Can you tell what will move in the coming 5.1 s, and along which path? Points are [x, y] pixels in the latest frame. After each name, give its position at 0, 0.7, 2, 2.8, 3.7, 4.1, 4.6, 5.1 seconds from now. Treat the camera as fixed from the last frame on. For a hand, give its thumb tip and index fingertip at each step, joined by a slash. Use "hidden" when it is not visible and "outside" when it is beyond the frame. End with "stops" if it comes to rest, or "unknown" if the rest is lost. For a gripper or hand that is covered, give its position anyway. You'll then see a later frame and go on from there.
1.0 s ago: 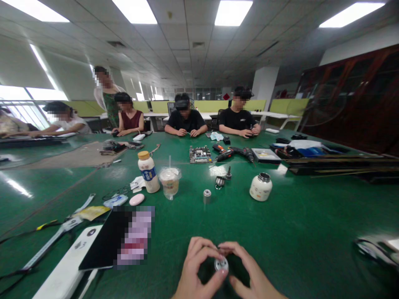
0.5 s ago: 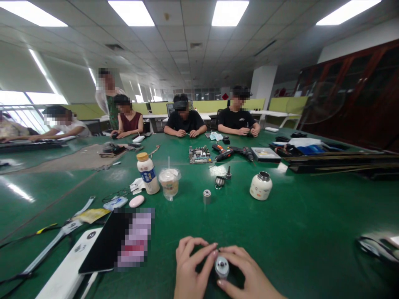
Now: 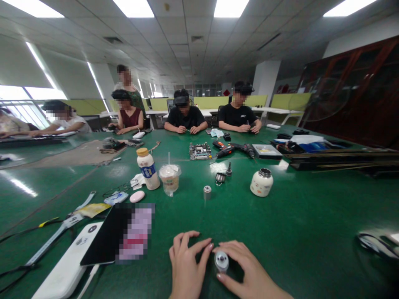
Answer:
left hand: [208, 245]/[211, 239] [232, 276]/[220, 245] [230, 276]/[232, 257] [225, 273]/[231, 256] [225, 270]/[228, 253] [222, 264]/[231, 251] [221, 260]/[226, 255] [207, 242]/[208, 239]
right hand: [222, 278]/[214, 253] [234, 270]/[225, 234] [230, 242]/[229, 243] [227, 256]/[224, 257] [234, 278]/[221, 248] [228, 273]/[224, 259] [226, 276]/[224, 259] [227, 277]/[226, 260]

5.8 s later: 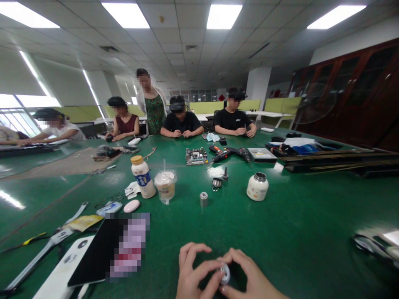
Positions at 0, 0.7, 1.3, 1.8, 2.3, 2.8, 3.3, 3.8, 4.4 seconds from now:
left hand: [217, 270]/[222, 265] [230, 289]/[221, 267] [231, 288]/[222, 268] [231, 290]/[222, 268] [230, 291]/[222, 268] [230, 288]/[223, 269] [228, 291]/[220, 255] [223, 276]/[230, 257] [215, 268]/[221, 261]
right hand: [226, 288]/[222, 269] [236, 285]/[220, 268] [225, 261]/[220, 260] [233, 244]/[226, 229] [231, 247]/[226, 235] [225, 272]/[217, 270] [233, 257]/[225, 247] [231, 287]/[216, 252] outside/[219, 274]

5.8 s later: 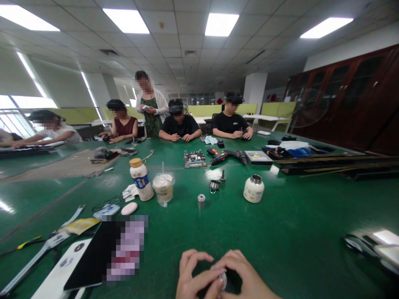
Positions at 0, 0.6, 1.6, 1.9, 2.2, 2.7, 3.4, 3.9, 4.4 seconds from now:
small silver cylindrical motor: [222, 281] [217, 274] stops
left hand: [216, 277]/[223, 271] [215, 280]/[218, 257] [218, 291]/[216, 273] [218, 288]/[216, 272] [217, 286]/[216, 272] [224, 288]/[216, 257] [200, 255]/[204, 249] [212, 270]/[218, 266] [221, 285]/[213, 268]
right hand: [217, 297]/[213, 275] [221, 291]/[213, 268] [230, 243]/[227, 240] [219, 266]/[213, 261] [216, 272]/[210, 271] [231, 255]/[225, 260] [219, 291]/[218, 271] [218, 288]/[217, 272] [227, 274]/[217, 274]

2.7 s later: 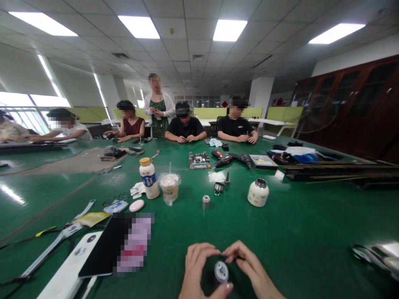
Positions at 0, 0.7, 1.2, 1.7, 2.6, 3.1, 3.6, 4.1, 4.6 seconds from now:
left hand: [227, 287]/[220, 256] [204, 255]/[208, 249] [216, 269]/[222, 265] [224, 284]/[217, 267] [228, 288]/[217, 267] [228, 288]/[218, 270] [229, 290]/[219, 264] [220, 270]/[223, 266] [200, 247]/[202, 243]
right hand: [235, 255]/[229, 260] [222, 290]/[222, 271] [221, 287]/[220, 272] [231, 273]/[220, 273] [233, 239]/[232, 238] [222, 268]/[219, 267] [223, 269]/[227, 257] [222, 283]/[216, 269] [219, 287]/[216, 267]

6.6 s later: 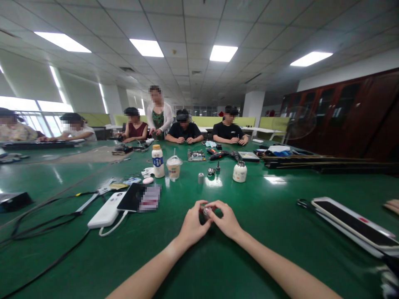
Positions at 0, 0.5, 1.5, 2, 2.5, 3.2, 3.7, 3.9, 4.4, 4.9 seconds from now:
left hand: [210, 219]/[209, 204] [211, 219]/[209, 206] [207, 214]/[206, 201] [208, 209]/[210, 208] [195, 202]/[196, 200] [207, 207]/[209, 207] [206, 209]/[212, 204] [208, 217]/[207, 202] [208, 220]/[208, 211] [209, 220]/[209, 211]
right hand: [208, 211]/[205, 208] [218, 204]/[217, 204] [210, 213]/[205, 204] [208, 221]/[205, 209] [206, 221]/[204, 211] [203, 223]/[205, 218] [207, 219]/[205, 208] [214, 215]/[208, 199] [207, 206]/[206, 207] [217, 206]/[214, 203]

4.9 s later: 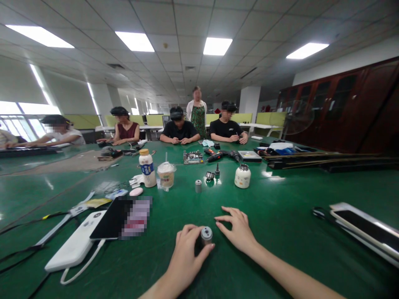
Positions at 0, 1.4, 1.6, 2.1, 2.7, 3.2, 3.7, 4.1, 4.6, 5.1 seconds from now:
left hand: [210, 245]/[209, 232] [207, 234]/[204, 222] [209, 231]/[211, 228] [189, 220]/[190, 219] [207, 228]/[210, 225] [210, 239]/[208, 216] [210, 243]/[210, 231] stops
right hand: [218, 223]/[215, 219] [214, 229]/[204, 221] [215, 239]/[201, 226] [206, 245]/[200, 230] [205, 243]/[203, 239] [212, 247]/[206, 215] [219, 250]/[202, 230] [217, 239]/[211, 221] [210, 229]/[210, 217] [220, 213]/[222, 211]

